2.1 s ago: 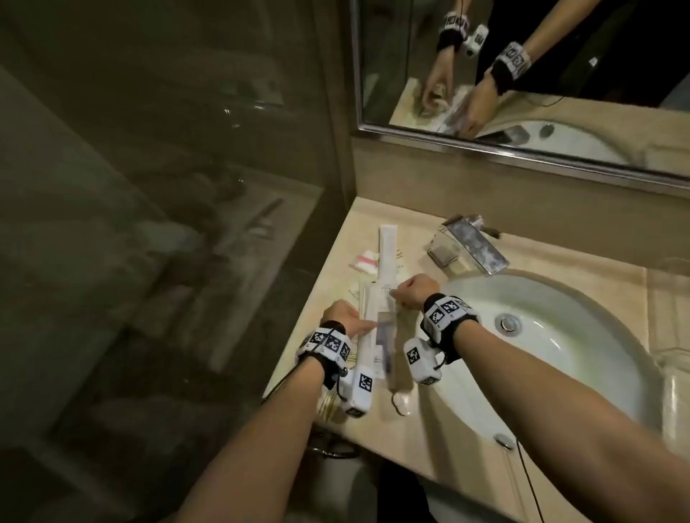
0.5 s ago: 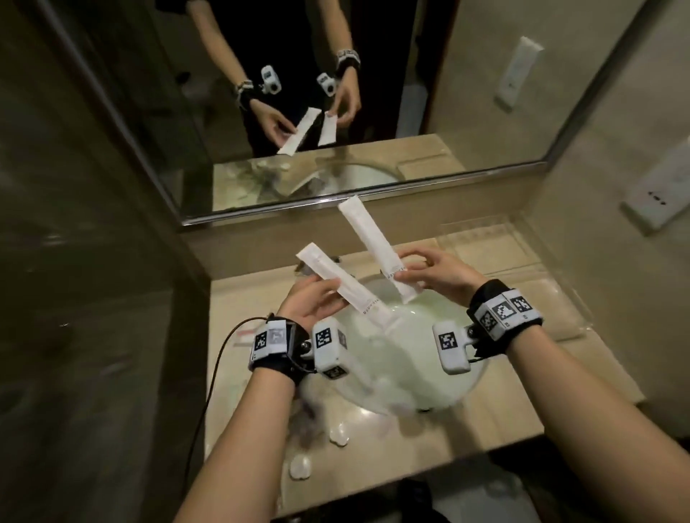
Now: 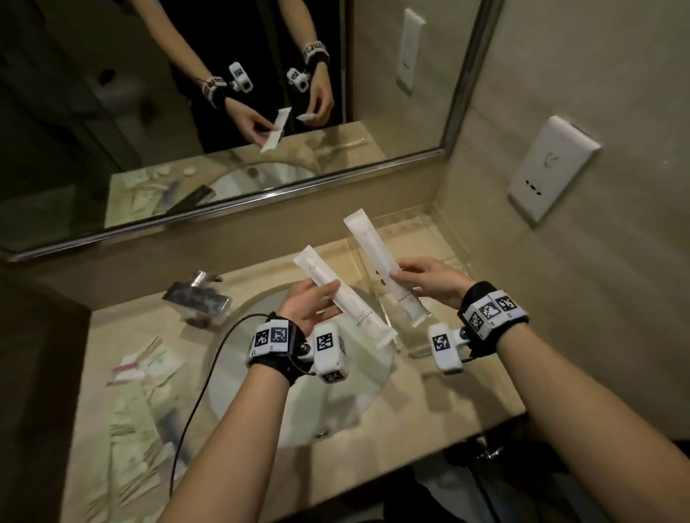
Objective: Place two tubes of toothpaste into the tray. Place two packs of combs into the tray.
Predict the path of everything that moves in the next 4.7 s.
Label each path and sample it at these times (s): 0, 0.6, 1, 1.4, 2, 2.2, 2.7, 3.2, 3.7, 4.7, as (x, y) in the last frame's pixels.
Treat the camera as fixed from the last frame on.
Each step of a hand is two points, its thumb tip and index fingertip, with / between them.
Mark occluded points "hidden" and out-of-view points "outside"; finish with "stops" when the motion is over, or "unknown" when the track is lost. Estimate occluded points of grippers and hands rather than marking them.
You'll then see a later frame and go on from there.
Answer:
long white packet: (386, 267) (430, 316) (435, 332) (438, 332) hidden hidden hidden hidden hidden hidden
long white packet: (345, 297) (381, 311) (385, 309) (415, 295) (446, 321) (449, 319) (458, 318) (452, 310) stops
long pale yellow packet: (99, 474) (99, 474) (99, 474) (99, 474) (99, 474) (99, 474) (99, 474) (99, 474) (99, 474) (92, 461)
left hand: (341, 286)/(337, 283) (361, 306)/(358, 307) (367, 305)/(363, 305) (394, 296)/(390, 295) (404, 315)/(397, 309) (415, 331)/(413, 318) (413, 334)/(413, 324) (402, 317)/(397, 315) (264, 368)/(262, 367) (102, 480)/(75, 478)
right hand: (392, 275)/(383, 272) (445, 304)/(435, 309) (447, 320)/(438, 320) (417, 295)/(414, 293) (450, 323)/(444, 320) (456, 323)/(446, 316) (470, 318)/(459, 312) (445, 291)/(439, 292) (300, 313)/(298, 315) (130, 424)/(147, 398)

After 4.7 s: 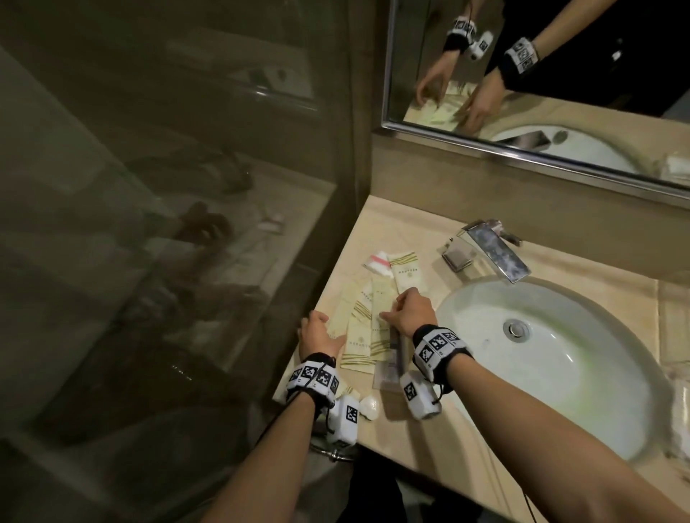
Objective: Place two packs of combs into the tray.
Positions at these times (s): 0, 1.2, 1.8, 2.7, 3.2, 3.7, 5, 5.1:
long pale yellow packet: (382, 315) outside outside outside hidden hidden hidden hidden
long pale yellow packet: (340, 319) (616, 262) (677, 355) outside outside outside outside outside
left hand: (344, 340)/(328, 323) (642, 275)/(624, 256) outside outside outside outside outside outside
right hand: (380, 315)/(397, 303) outside outside outside outside outside outside outside

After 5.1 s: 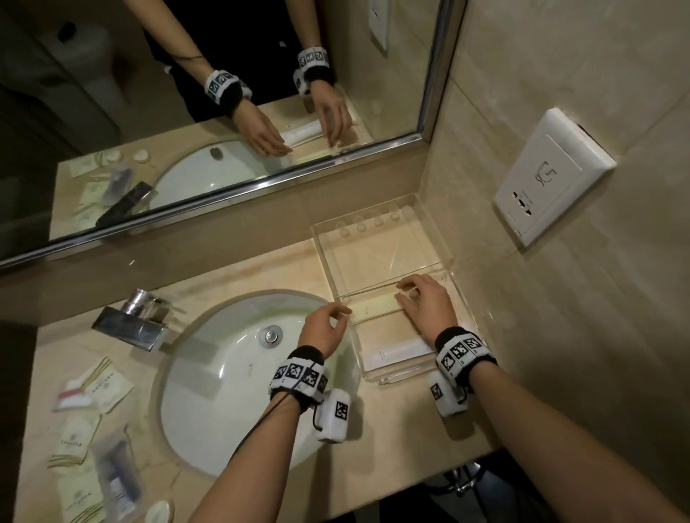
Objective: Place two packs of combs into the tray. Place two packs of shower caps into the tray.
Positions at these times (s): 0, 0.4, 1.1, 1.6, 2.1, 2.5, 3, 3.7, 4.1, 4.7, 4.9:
pale yellow striped sachet: (108, 385) (108, 385) (108, 385) (104, 383) (96, 380) (42, 334) (289, 243) (392, 326) (380, 330) hidden hidden
pale yellow striped sachet: (82, 499) (82, 499) (80, 498) (79, 496) (55, 510) (1, 439) (221, 304) (323, 327) (328, 325) (384, 317) (390, 322)
left hand: (345, 317)/(351, 312) (233, 353)/(239, 352) (50, 508)/(48, 505) (81, 496)/(44, 505) (37, 509)/(27, 512) outside (207, 303)/(195, 295) (321, 318)/(310, 313) (318, 319)/(314, 312) (357, 315)/(357, 306) (350, 322)/(360, 320)
right hand: (398, 297)/(399, 289) (275, 296)/(274, 295) (94, 435)/(95, 434) (90, 406)/(116, 369) (84, 398)/(105, 387) (35, 359)/(54, 345) (296, 257)/(303, 246) (406, 326)/(414, 330) (395, 331)/(405, 324) (392, 306)/(399, 294) (402, 317)/(414, 304)

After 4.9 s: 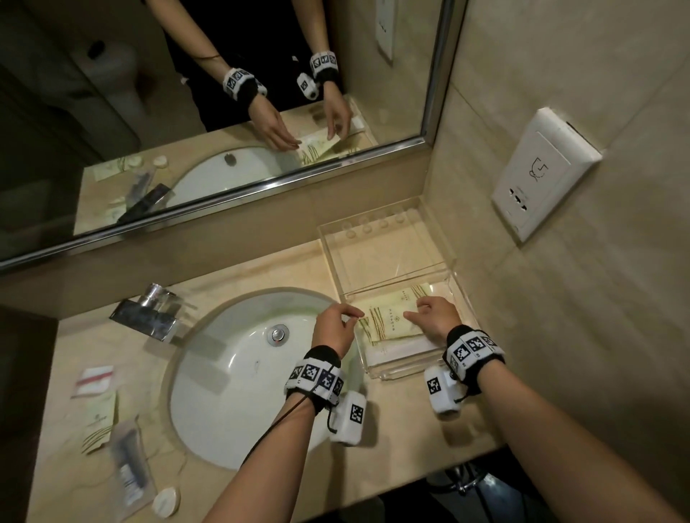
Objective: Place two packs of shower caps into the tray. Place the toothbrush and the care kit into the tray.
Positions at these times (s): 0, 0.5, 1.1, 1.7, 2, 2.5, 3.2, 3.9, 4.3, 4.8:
pale yellow striped sachet: (394, 320) (387, 327) (385, 326) (377, 326) stops
translucent razor packet: (129, 467) (129, 467) (129, 467) (129, 467) (129, 467) (128, 466) (140, 418) (101, 390) (111, 377) (64, 379)
small clear care kit with pink stick: (95, 381) (95, 381) (95, 381) (95, 381) (95, 381) (95, 381) (95, 381) (97, 376) (107, 372) (54, 363)
left hand: (353, 317)/(363, 315) (354, 336)/(370, 327) (349, 333)/(363, 324) (130, 409)/(135, 400) outside/(31, 522) outside outside (80, 389)/(56, 386) (89, 376)/(78, 381) (18, 378)/(18, 380)
right hand: (404, 314)/(417, 303) (394, 324)/(408, 314) (395, 312)/(410, 308) (180, 341)/(190, 330) (82, 442)/(91, 429) (100, 483)/(123, 422) (122, 423)/(149, 402) (100, 388)/(106, 388) (100, 378)/(128, 377) (64, 369)/(86, 362)

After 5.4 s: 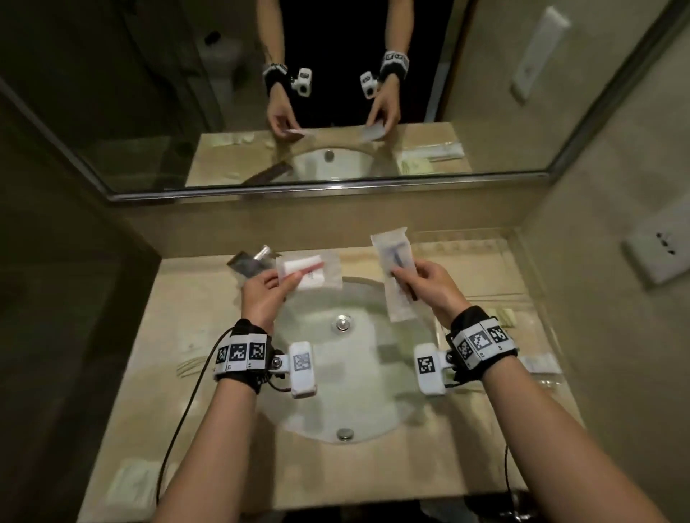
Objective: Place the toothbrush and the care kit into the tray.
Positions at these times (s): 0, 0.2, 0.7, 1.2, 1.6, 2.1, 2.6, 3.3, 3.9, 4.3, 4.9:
translucent razor packet: (397, 274) (467, 291) (496, 335) (498, 338) stops
small clear care kit with pink stick: (309, 272) (377, 285) (430, 307) (435, 309) (471, 315) (503, 336) (504, 340) (501, 334) (503, 334) (506, 335) (518, 335)
left hand: (301, 275)/(292, 271) (374, 288)/(365, 284) (434, 310)/(420, 305) (441, 311)/(429, 306) (474, 313)/(466, 311) (485, 333)/(483, 325) (487, 339)/(488, 332) (488, 339)/(490, 328) (485, 338)/(490, 331) (481, 333)/(482, 325) (314, 336)/(316, 335)
right hand: (393, 268)/(390, 269) (463, 287)/(462, 287) (506, 336)/(498, 332) (511, 347)/(499, 331) (512, 298)/(508, 293) (530, 321)/(519, 320) (516, 334)/(518, 321) (501, 336)/(514, 324) (507, 337)/(517, 327) (514, 327)/(520, 318) (360, 310)/(358, 302)

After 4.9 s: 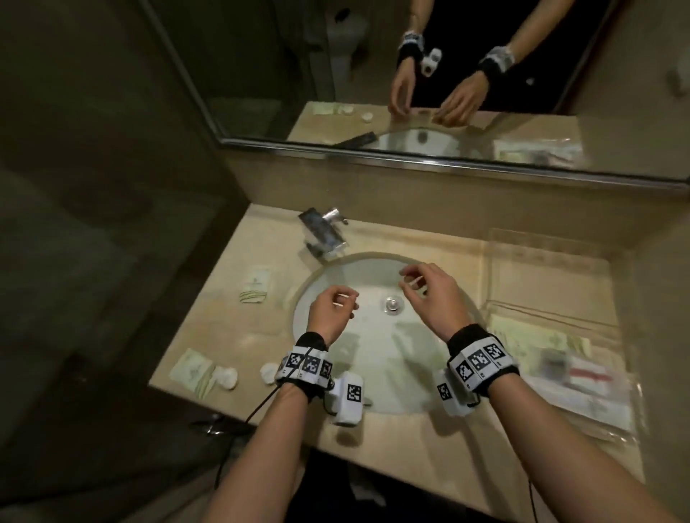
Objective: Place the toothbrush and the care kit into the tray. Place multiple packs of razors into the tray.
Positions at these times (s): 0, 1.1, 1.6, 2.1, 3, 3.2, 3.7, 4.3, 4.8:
small yellow striped pack: (256, 285) (253, 290) (257, 301) (306, 245) (568, 327) (549, 332) (523, 329) (513, 330) (536, 322)
small yellow striped pack: (194, 372) (170, 368) (158, 347) (227, 266) (476, 320) (482, 328) stops
left hand: (353, 296)/(356, 297) (199, 372)/(175, 362) (182, 349)/(171, 345) (235, 272)/(232, 261) (452, 310)/(441, 295) (458, 316)/(448, 303) stops
right hand: (403, 284)/(403, 276) (241, 303)/(248, 293) (250, 309)/(260, 281) (297, 243)/(307, 234) (568, 311)/(577, 309) (548, 322)/(563, 321) (533, 331)/(556, 328) (526, 335)/(556, 334) (539, 320)/(543, 309)

